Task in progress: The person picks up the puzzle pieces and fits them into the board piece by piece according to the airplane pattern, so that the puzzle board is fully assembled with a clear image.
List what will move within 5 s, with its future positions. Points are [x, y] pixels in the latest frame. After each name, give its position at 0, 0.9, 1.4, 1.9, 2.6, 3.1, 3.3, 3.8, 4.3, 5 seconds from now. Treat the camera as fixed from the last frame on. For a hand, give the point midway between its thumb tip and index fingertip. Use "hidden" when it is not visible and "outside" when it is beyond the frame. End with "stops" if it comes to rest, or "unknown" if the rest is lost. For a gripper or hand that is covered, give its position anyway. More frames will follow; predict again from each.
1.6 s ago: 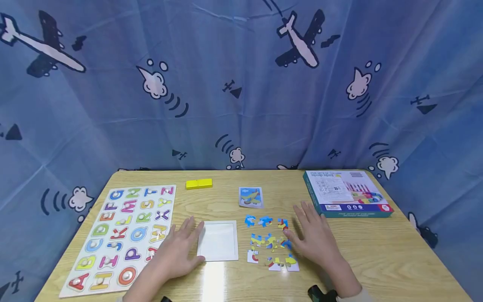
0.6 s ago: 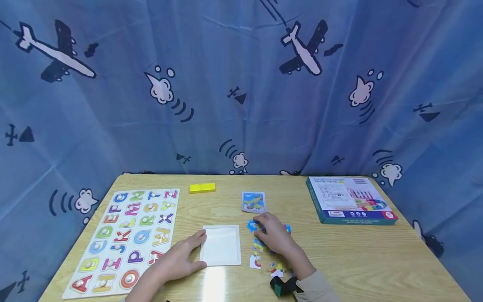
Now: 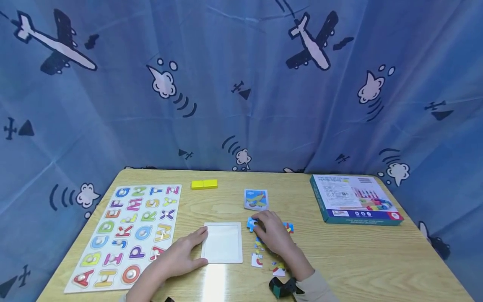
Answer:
blue puzzle piece with white cloud: [251, 224] [214, 230] stops
right hand: [260, 221] [225, 226] [220, 228] [220, 226] [222, 225] [247, 217] [261, 216] [279, 218] stops

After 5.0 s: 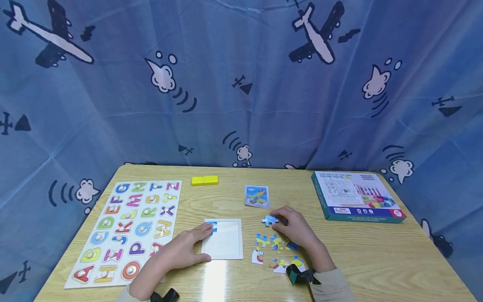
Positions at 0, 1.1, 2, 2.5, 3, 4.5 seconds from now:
sky-blue puzzle piece: [269, 221] [245, 226] [221, 226] stops
right hand: [279, 218] [254, 224] [232, 224] stops

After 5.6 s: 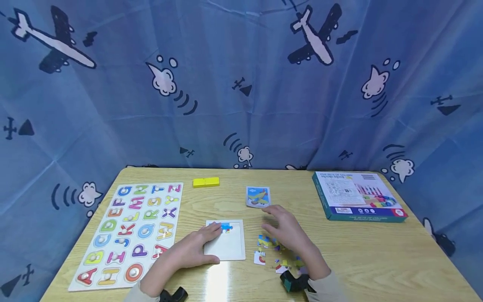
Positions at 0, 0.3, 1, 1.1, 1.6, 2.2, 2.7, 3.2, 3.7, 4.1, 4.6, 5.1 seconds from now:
blue puzzle piece with red and yellow airplane tail: [291, 223] [292, 222] [291, 225] [291, 225] [291, 224] [282, 224] [264, 228] [245, 229] [235, 229] stops
right hand: [270, 217] [290, 217] [298, 222] [298, 222] [299, 222] [288, 222] [270, 225] [252, 226] [242, 225] stops

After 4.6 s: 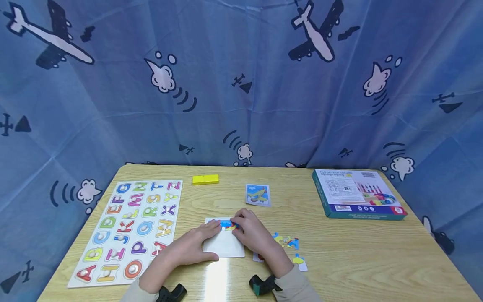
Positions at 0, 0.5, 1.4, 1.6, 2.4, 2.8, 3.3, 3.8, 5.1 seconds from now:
yellow and light-blue puzzle piece: [263, 238] [263, 238] [263, 238] [263, 237] [263, 236] [262, 237] [255, 237] [231, 237] [216, 233]
right hand: [240, 225] [241, 222] [265, 229] [269, 235] [270, 236] [268, 236] [260, 236] [238, 235] [223, 232]

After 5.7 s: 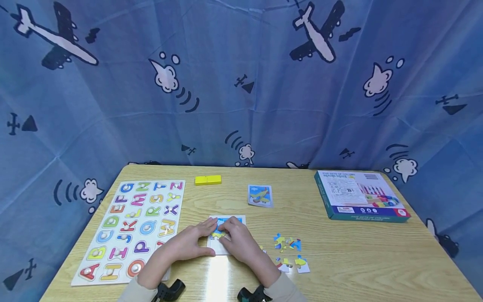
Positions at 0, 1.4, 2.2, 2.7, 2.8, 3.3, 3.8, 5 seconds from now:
right hand: [227, 233] [227, 233] [226, 232] [227, 232] [227, 232] [227, 233] [227, 233] [264, 230]

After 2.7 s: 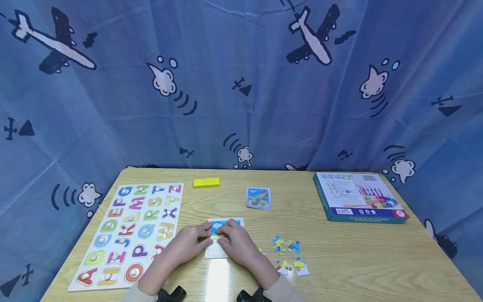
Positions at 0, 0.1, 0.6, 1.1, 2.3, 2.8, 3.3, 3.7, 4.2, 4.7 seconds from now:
yellow puzzle piece with dark-blue markings: [278, 242] [278, 242] [278, 242] [278, 242] hidden [279, 242] [278, 243] [277, 243] [275, 241] [264, 242]
right hand: [225, 235] [225, 235] [226, 236] [226, 236] [262, 232] [284, 240] [285, 242] [284, 242] [282, 240] [272, 239]

